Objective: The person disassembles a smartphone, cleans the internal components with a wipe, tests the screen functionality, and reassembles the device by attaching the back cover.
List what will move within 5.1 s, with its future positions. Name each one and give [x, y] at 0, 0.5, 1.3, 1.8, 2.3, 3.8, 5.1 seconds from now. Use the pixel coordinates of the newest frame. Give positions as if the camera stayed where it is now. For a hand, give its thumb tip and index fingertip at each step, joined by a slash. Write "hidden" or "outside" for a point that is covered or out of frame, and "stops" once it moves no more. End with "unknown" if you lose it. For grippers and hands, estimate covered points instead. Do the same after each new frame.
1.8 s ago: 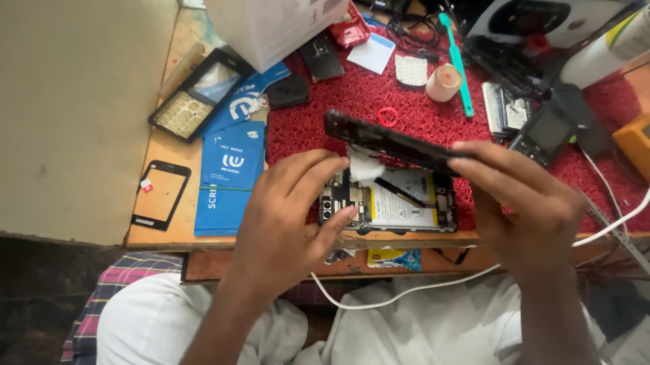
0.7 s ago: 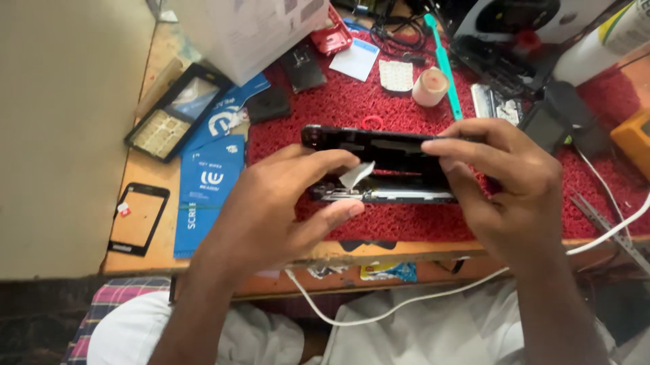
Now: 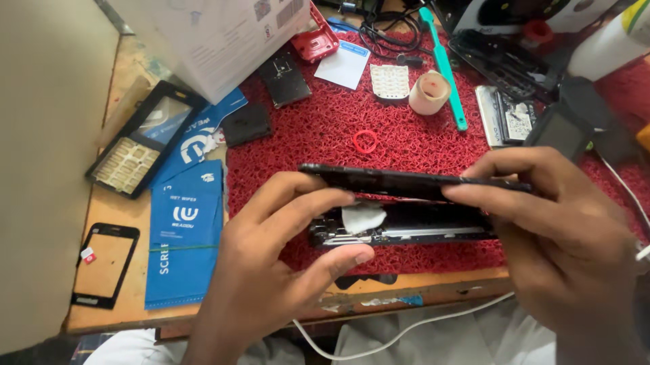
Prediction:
black phone back cover: [414, 185] [406, 193] [411, 182] [405, 191] [406, 196] [405, 193] [401, 192]
opened smartphone body with exposed battery: [406, 225] [402, 242] [404, 237] [404, 248] [402, 254] [398, 253] [394, 250]
small white wipe: [363, 218] [376, 234] [371, 206] [378, 233] [383, 240] stops
left hand: [369, 256]/[347, 192] [373, 283]/[365, 231] [383, 283]/[355, 228] [355, 267]/[368, 226] [359, 270]/[376, 234] [365, 267]/[378, 236] [370, 260]/[378, 233]
right hand: [490, 208]/[457, 189] [431, 239]/[406, 203] [401, 220]/[395, 199] [398, 251]/[386, 230] [402, 250]/[396, 243] [398, 250]/[397, 239] [386, 250]/[393, 235]

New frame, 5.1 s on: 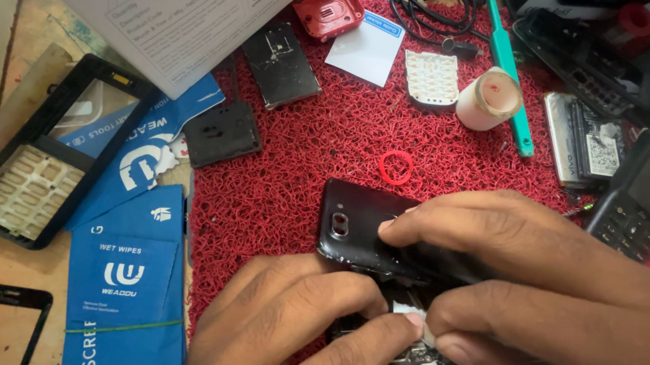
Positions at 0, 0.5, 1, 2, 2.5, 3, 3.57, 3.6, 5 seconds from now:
opened smartphone body with exposed battery: [435, 349] [432, 350] [429, 352] [423, 351] [421, 352] [426, 348] [426, 348] [425, 348] [417, 344]
left hand: [396, 355]/[413, 322] [390, 353]/[411, 320] [388, 357]/[411, 320] [392, 355]/[405, 314] [386, 355]/[403, 318] [391, 357]/[404, 314] [379, 359]/[402, 316] [379, 359]/[402, 314] [371, 355]/[391, 304]
right hand: [423, 349]/[429, 317] [424, 351]/[431, 316] [417, 347]/[429, 313] [408, 342]/[431, 317] [415, 353]/[418, 310] [437, 354]/[427, 319] [439, 353]/[438, 328] [437, 351]/[439, 327] [430, 338]/[434, 315]

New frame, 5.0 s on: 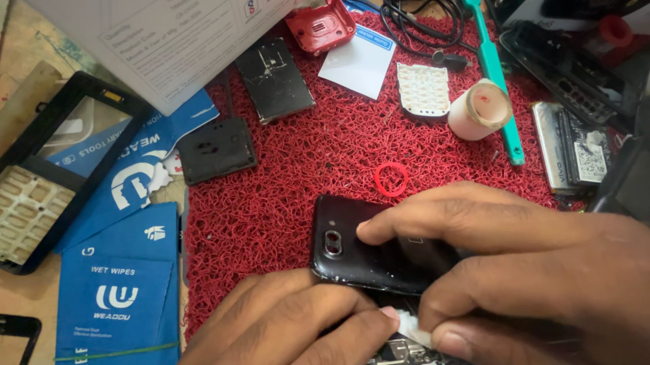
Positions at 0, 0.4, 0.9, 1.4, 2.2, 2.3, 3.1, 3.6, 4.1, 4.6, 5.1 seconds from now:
black phone back cover: [439, 264] [435, 265] [433, 267] [433, 264] [435, 266] [434, 266] [432, 270] [437, 270] [438, 269] [441, 250] [438, 264]
opened smartphone body with exposed battery: [418, 354] [413, 353] [415, 352] [410, 350] [408, 352] [407, 352] [405, 350] [407, 350] [407, 349] [441, 343] [419, 318]
small white wipe: [411, 326] [407, 325] [411, 329] [409, 328] [408, 331] [408, 332] [409, 335] [412, 333] [411, 335] [413, 307] [416, 335]
left hand: outside/[391, 314] [376, 362]/[392, 318] [373, 358]/[389, 319] [373, 357]/[389, 321] [373, 353]/[386, 327] [376, 353]/[388, 330] [384, 350]/[393, 334] [378, 356]/[393, 329] [370, 353]/[379, 332] [390, 353]/[411, 332] [399, 347]/[395, 340]
right hand: [432, 347]/[434, 323] [420, 354]/[426, 323] [427, 345]/[434, 326] [426, 345]/[431, 320] [425, 343]/[430, 323] [423, 345]/[428, 324] [418, 357]/[431, 322] [418, 358]/[438, 326] [427, 343]/[431, 319] [430, 314]/[437, 304] [435, 350]/[445, 323]

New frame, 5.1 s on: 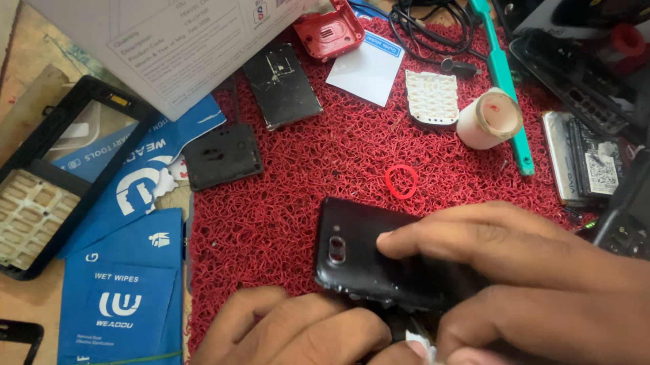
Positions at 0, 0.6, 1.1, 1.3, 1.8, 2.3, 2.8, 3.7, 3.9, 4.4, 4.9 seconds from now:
left hand: [404, 358]/[399, 350] [409, 360]/[383, 346] [420, 355]/[378, 345] [420, 352]/[380, 348] [423, 351]/[385, 341] [421, 349]/[387, 334] [419, 355]/[395, 339] [419, 351]/[402, 335] [421, 351]/[405, 335] [415, 348]/[397, 330] [408, 357]/[404, 346]
right hand: [441, 363]/[451, 335] outside/[454, 340] [438, 364]/[452, 348] [433, 363]/[453, 342] outside/[463, 350] outside/[451, 355] outside outside/[456, 343] outside/[457, 347] outside/[452, 351] [430, 359]/[419, 335]

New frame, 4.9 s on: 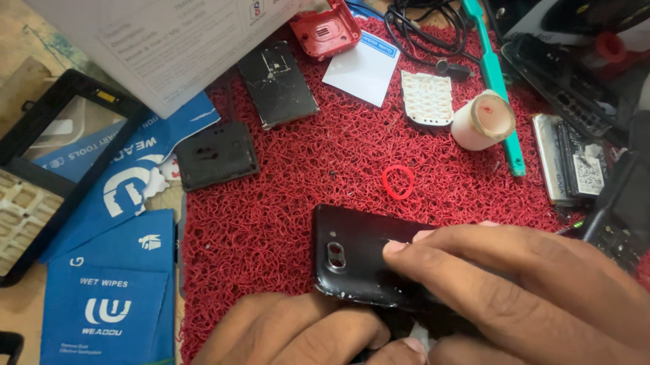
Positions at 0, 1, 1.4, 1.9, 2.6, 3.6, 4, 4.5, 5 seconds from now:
black phone back cover: [445, 282] [446, 270] [436, 237] [438, 237] [424, 219] [425, 202] [433, 205] [436, 202] [438, 209]
opened smartphone body with exposed battery: [427, 333] [466, 332] [461, 322] [460, 319] [467, 319] [516, 338] [531, 348] [537, 361] [547, 364]
small white wipe: [419, 338] [441, 339] [437, 339] [434, 337] [418, 318] [450, 360] outside hidden hidden
left hand: [404, 355]/[400, 345] [403, 353]/[407, 336] [382, 318]/[369, 327] [378, 322]/[365, 319] [401, 328]/[402, 302] outside outside outside outside
right hand: [427, 357]/[415, 333] [543, 323]/[487, 249] [560, 274]/[481, 231] [566, 269]/[486, 234] [468, 249]/[448, 206] [528, 339]/[482, 234] [557, 354]/[495, 235] [571, 364]/[502, 241] outside/[510, 248]

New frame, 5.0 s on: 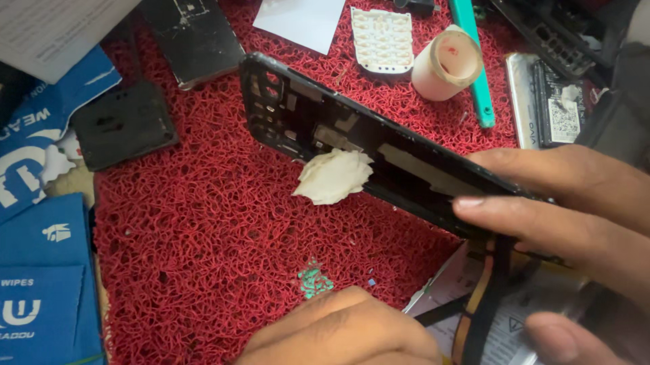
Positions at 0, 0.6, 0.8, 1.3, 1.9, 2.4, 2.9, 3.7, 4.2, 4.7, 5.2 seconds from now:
opened smartphone body with exposed battery: [498, 316] [493, 314] [493, 313] [494, 316] [496, 317] [495, 317] [493, 317] [489, 325] [488, 327] [483, 345] [461, 353]
small white wipe: hidden hidden hidden hidden hidden hidden hidden outside outside outside [425, 362]
left hand: [413, 364]/outside [417, 360]/outside outside outside outside outside outside outside/[468, 364] outside outside outside
right hand: [525, 323]/[468, 201] [526, 322]/[468, 194] [521, 323]/[466, 197] [516, 332]/[469, 205] [523, 328]/[471, 193] [525, 332]/[469, 191] [518, 326]/[466, 190] [512, 329]/[460, 188] [513, 327]/[457, 184] [491, 309]/[454, 181] [496, 295]/[452, 198]

